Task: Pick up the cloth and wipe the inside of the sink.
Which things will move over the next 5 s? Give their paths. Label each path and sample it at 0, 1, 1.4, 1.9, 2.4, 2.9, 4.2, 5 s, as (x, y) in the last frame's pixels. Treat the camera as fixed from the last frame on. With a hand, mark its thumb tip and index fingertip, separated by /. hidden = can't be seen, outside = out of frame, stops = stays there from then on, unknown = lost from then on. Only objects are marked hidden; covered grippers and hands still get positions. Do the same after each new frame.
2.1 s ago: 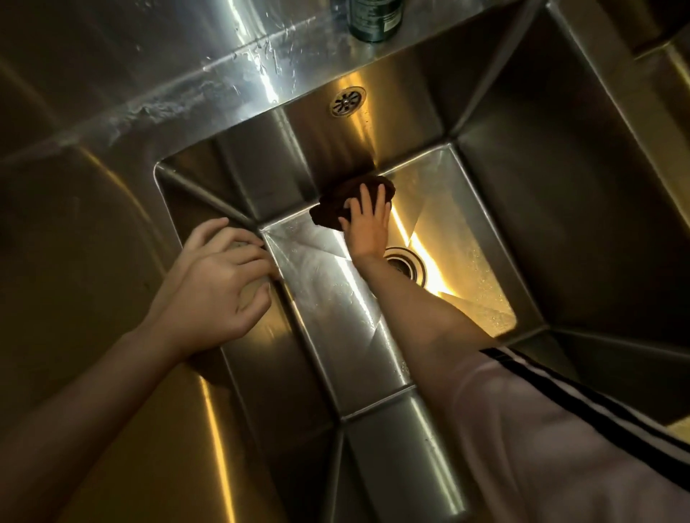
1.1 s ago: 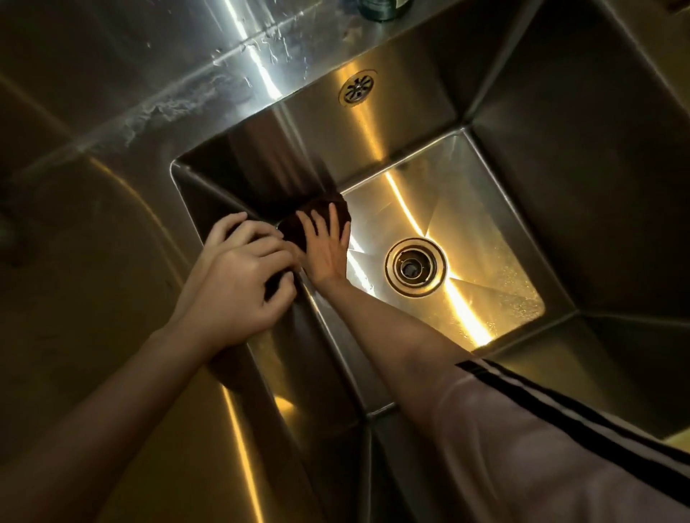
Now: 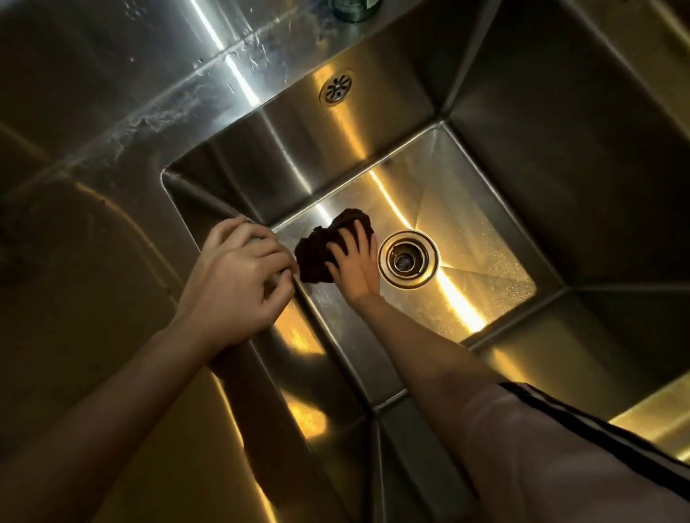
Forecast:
dark brown cloth: (329, 244) (486, 248) (487, 275) (423, 312) (417, 337) (421, 329) (345, 277) (318, 231)
left hand: (291, 270)/(295, 274) (289, 267)/(295, 266) (290, 265)/(297, 267) (291, 263)/(293, 265) (307, 309)/(300, 300) (354, 403)/(341, 386) (351, 400)/(345, 389) (350, 399)/(346, 390)
right hand: (330, 265)/(331, 248) (464, 255)/(493, 253) (462, 277)/(485, 280) (386, 311)/(424, 312) (387, 322)/(374, 278) (453, 327)/(406, 318) (346, 306)/(332, 273) (316, 252)/(311, 221)

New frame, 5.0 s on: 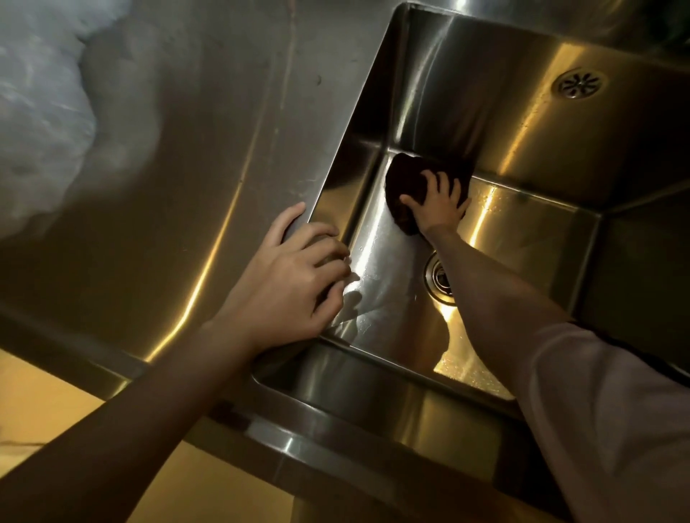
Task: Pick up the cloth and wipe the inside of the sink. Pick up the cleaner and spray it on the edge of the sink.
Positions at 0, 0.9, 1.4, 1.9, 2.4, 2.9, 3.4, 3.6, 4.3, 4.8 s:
dark brown cloth: (420, 187) (446, 263) (449, 284) (485, 283) (576, 341) outside outside outside hidden hidden
left hand: (343, 275)/(341, 273) (342, 286)/(341, 281) (337, 284)/(337, 281) (340, 273)/(347, 265) (446, 247)/(451, 226) (529, 280)/(517, 237) (615, 385)/(627, 335) outside outside unknown
right hand: (403, 198)/(424, 176) (438, 281)/(453, 259) (444, 292)/(470, 264) (475, 287)/(529, 259) (566, 349)/(649, 324) outside outside outside unknown

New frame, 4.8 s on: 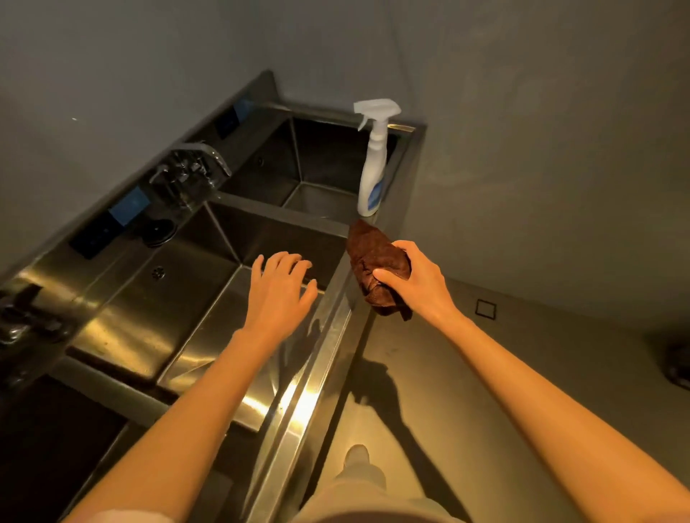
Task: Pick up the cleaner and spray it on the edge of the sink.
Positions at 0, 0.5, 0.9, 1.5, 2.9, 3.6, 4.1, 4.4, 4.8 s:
dark brown cloth: (377, 266) (403, 230) (439, 195) (432, 162) (408, 138) (408, 174) (374, 214) (356, 273) (350, 462)
white spray cleaner bottle with blue label: (375, 164) (375, 164) (375, 164) (375, 164) (371, 143) (378, 198) (348, 281) (334, 375) outside
left hand: (311, 280)/(306, 264) (348, 237)/(342, 224) (382, 209)/(365, 201) (385, 175)/(352, 157) (390, 131)/(365, 133) (404, 182)/(367, 187) (381, 258)/(337, 278) (368, 351)/(321, 377) outside
right hand: (374, 269)/(389, 245) (401, 233)/(415, 215) (439, 197)/(446, 182) (433, 163)/(435, 149) (406, 139)/(410, 126) (412, 176)/(403, 158) (382, 218)/(362, 194) (367, 279)/(339, 251) (367, 473)/(319, 431)

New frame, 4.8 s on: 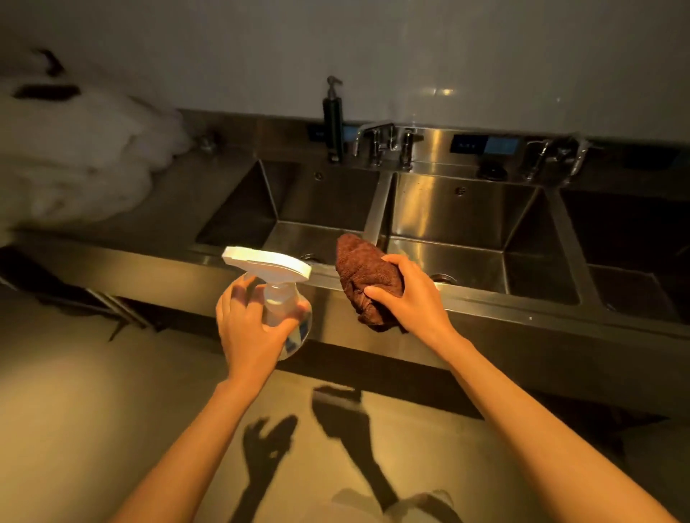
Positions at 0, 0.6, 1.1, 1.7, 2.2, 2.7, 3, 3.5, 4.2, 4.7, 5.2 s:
dark brown cloth: (368, 279) (201, 292) (173, 229) (112, 231) (84, 215) (121, 191) (148, 170) (184, 159) (182, 169) stops
white spray cleaner bottle with blue label: (281, 301) (123, 349) (104, 282) (50, 270) outside (60, 195) (101, 169) (151, 156) (155, 155) (163, 160) (155, 155)
left hand: (298, 307)/(266, 288) (131, 340)/(99, 347) (119, 264)/(78, 270) (57, 252)/(18, 259) outside (53, 187)/(40, 183) (94, 159)/(85, 156) (142, 146)/(144, 141) (146, 149)/(149, 137) (151, 152)/(159, 146) (147, 149)/(149, 135)
right hand: (364, 287)/(380, 258) (198, 298)/(209, 267) (170, 234)/(175, 209) (107, 233)/(115, 213) (73, 216)/(93, 199) (110, 191)/(129, 179) (140, 170)/(157, 160) (176, 158)/(196, 150) (175, 167)/(198, 161) stops

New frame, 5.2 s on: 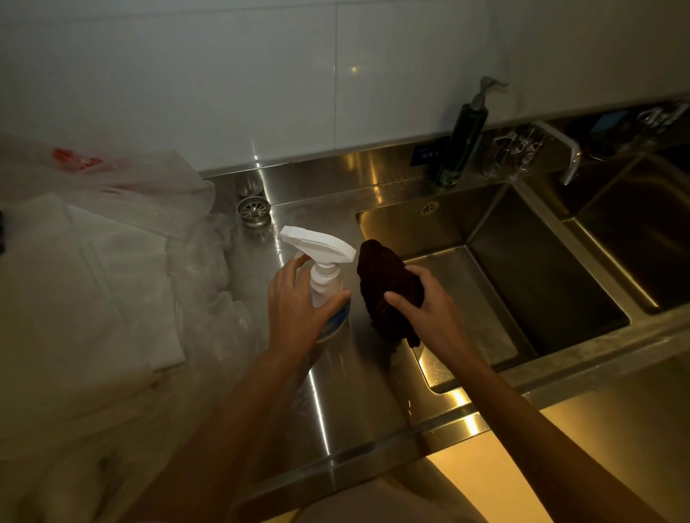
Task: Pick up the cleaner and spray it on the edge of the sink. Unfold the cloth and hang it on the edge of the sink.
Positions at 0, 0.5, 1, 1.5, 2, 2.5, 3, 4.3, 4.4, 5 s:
dark brown cloth: (388, 290) (389, 297) (440, 305) (613, 333) (686, 317) (600, 279) (570, 296) (611, 312) (614, 313) (587, 285)
left hand: (350, 289)/(315, 256) (326, 298)/(298, 263) (372, 324)/(367, 288) (616, 324)/(603, 294) outside (596, 233)/(596, 235) (564, 277)/(572, 241) (648, 254)/(639, 228) (646, 247)/(643, 234) (628, 211)/(657, 198)
right hand: (385, 293)/(402, 266) (386, 293)/(404, 270) (446, 292)/(453, 275) (631, 313)/(608, 292) outside/(656, 264) (627, 249)/(618, 238) (609, 236)/(605, 226) (629, 242)/(634, 216) (636, 246)/(632, 215) (610, 253)/(577, 229)

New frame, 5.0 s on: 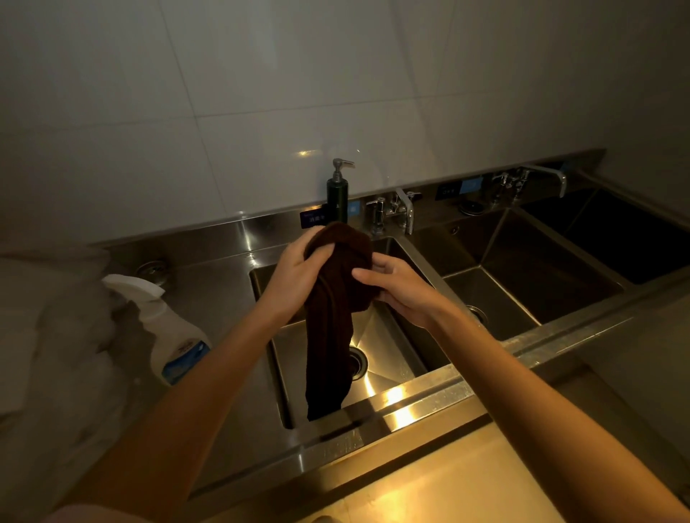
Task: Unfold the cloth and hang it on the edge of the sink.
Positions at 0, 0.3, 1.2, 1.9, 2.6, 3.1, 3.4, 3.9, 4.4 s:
dark brown cloth: (334, 302) (335, 317) (345, 303) (340, 276) (370, 277) (368, 270) (357, 281) (362, 283) (362, 285)
left hand: (332, 242)/(347, 231) (309, 259)/(325, 259) (318, 244)/(342, 244) (303, 188)/(331, 198) (299, 246)/(348, 269) (341, 276)/(349, 265) (315, 244)/(324, 239) (324, 257)/(336, 257) (333, 261)/(337, 250)
right hand: (354, 276)/(345, 262) (365, 285)/(354, 267) (366, 217)/(364, 208) (375, 288)/(361, 284) (371, 205)/(355, 201) (396, 242)/(378, 185) (400, 252)/(388, 186) (390, 241)/(377, 180) (417, 242)/(398, 192)

